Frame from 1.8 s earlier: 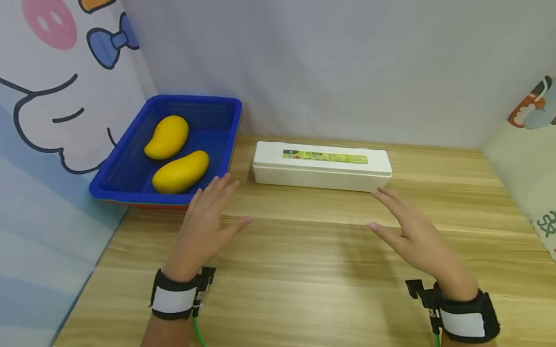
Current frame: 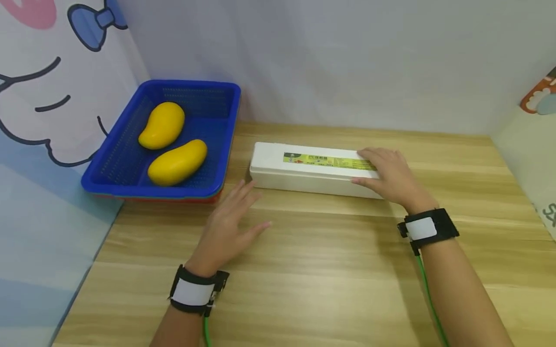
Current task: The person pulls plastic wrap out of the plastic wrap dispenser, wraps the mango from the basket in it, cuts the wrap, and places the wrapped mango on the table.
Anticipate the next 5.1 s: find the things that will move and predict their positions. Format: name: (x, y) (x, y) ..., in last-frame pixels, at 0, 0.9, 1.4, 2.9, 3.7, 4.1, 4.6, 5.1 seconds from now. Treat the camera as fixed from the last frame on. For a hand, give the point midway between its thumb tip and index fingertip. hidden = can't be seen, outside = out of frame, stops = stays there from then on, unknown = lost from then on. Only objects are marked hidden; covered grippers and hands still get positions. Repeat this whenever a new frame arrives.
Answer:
white plastic wrap dispenser: (320, 172) (322, 191) (326, 191) (326, 186) stops
left hand: (264, 207) (265, 202) (275, 187) (267, 205) stops
right hand: (347, 167) (351, 180) (359, 160) (330, 188) (329, 184) (328, 187) (288, 187) (282, 184)

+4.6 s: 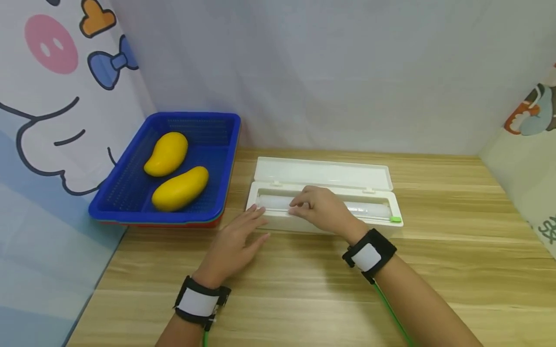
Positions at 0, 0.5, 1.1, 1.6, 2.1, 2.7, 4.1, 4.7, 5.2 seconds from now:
clear plastic wrap sheet: hidden hidden hidden (303, 200) (313, 201) (316, 195) (321, 186) (323, 181) (326, 177)
left hand: (266, 225) (267, 221) (276, 201) (279, 196) (278, 192) (277, 186) (277, 171) (277, 161) (276, 153)
right hand: (286, 207) (281, 204) (283, 198) (323, 202) (341, 198) (346, 187) (356, 173) (361, 161) (368, 153)

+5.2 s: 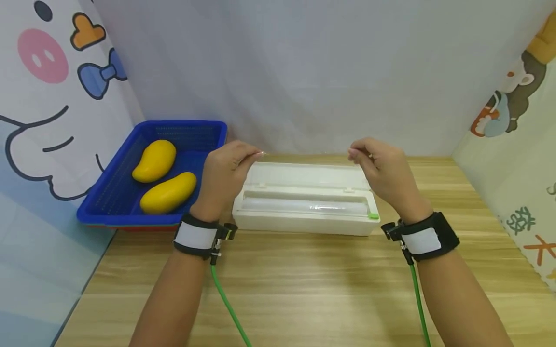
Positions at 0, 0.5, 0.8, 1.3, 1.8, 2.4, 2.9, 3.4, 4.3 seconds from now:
clear plastic wrap sheet: (306, 176) (307, 169) (309, 165) (310, 158) (310, 151) (308, 141) (311, 134) (307, 154) (293, 306)
left hand: (259, 155) (258, 143) (259, 135) (258, 122) (255, 111) (245, 101) (242, 87) (230, 127) outside
right hand: (343, 154) (347, 143) (351, 136) (357, 121) (364, 112) (368, 98) (376, 82) (375, 123) outside

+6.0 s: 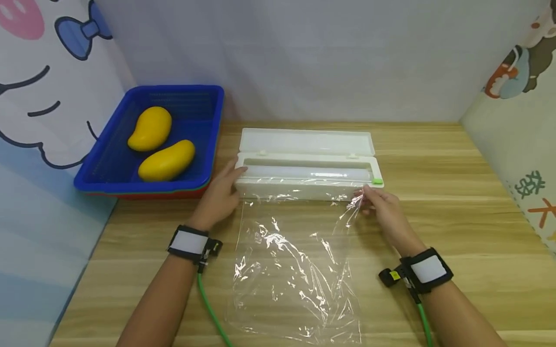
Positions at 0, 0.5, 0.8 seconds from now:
clear plastic wrap sheet: (298, 264) (305, 250) hidden
left hand: (242, 180) (251, 169) unknown

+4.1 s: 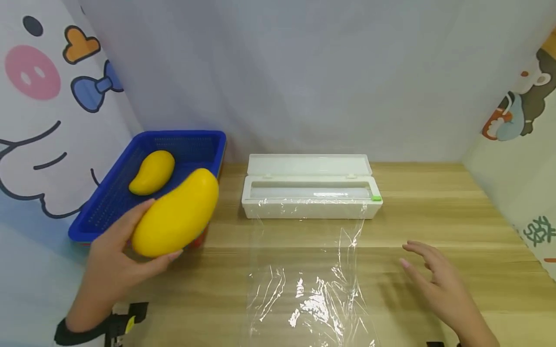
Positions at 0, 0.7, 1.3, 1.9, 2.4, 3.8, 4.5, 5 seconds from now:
yellow mango: (176, 214) (313, 311) (313, 322) (315, 315) (318, 319) (314, 286) (306, 269) (306, 258)
clear plastic wrap sheet: (307, 284) (307, 284) (307, 284) (307, 284) (307, 278) (309, 255) (307, 241) (304, 240)
left hand: (174, 226) (299, 302) (294, 321) (297, 319) (299, 315) (303, 281) (295, 257) (262, 242)
right hand: (390, 250) (337, 306) (330, 324) (347, 326) (350, 327) (332, 292) (312, 264) (313, 256)

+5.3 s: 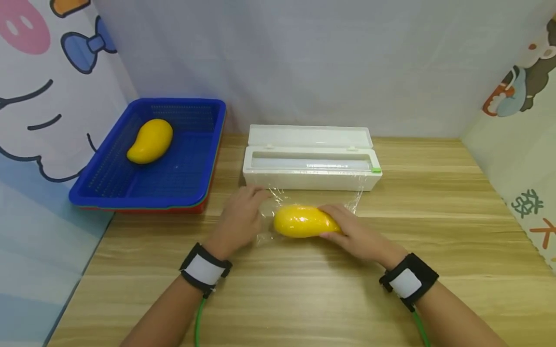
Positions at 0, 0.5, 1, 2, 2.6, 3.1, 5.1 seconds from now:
yellow mango: (307, 222) (310, 210) (304, 198) (306, 200) stops
left hand: (265, 203) (294, 208) (294, 191) (290, 186) (291, 189) (296, 203) (298, 201)
right hand: (312, 218) (319, 203) (315, 198) (310, 199) (310, 199) (347, 182) unknown

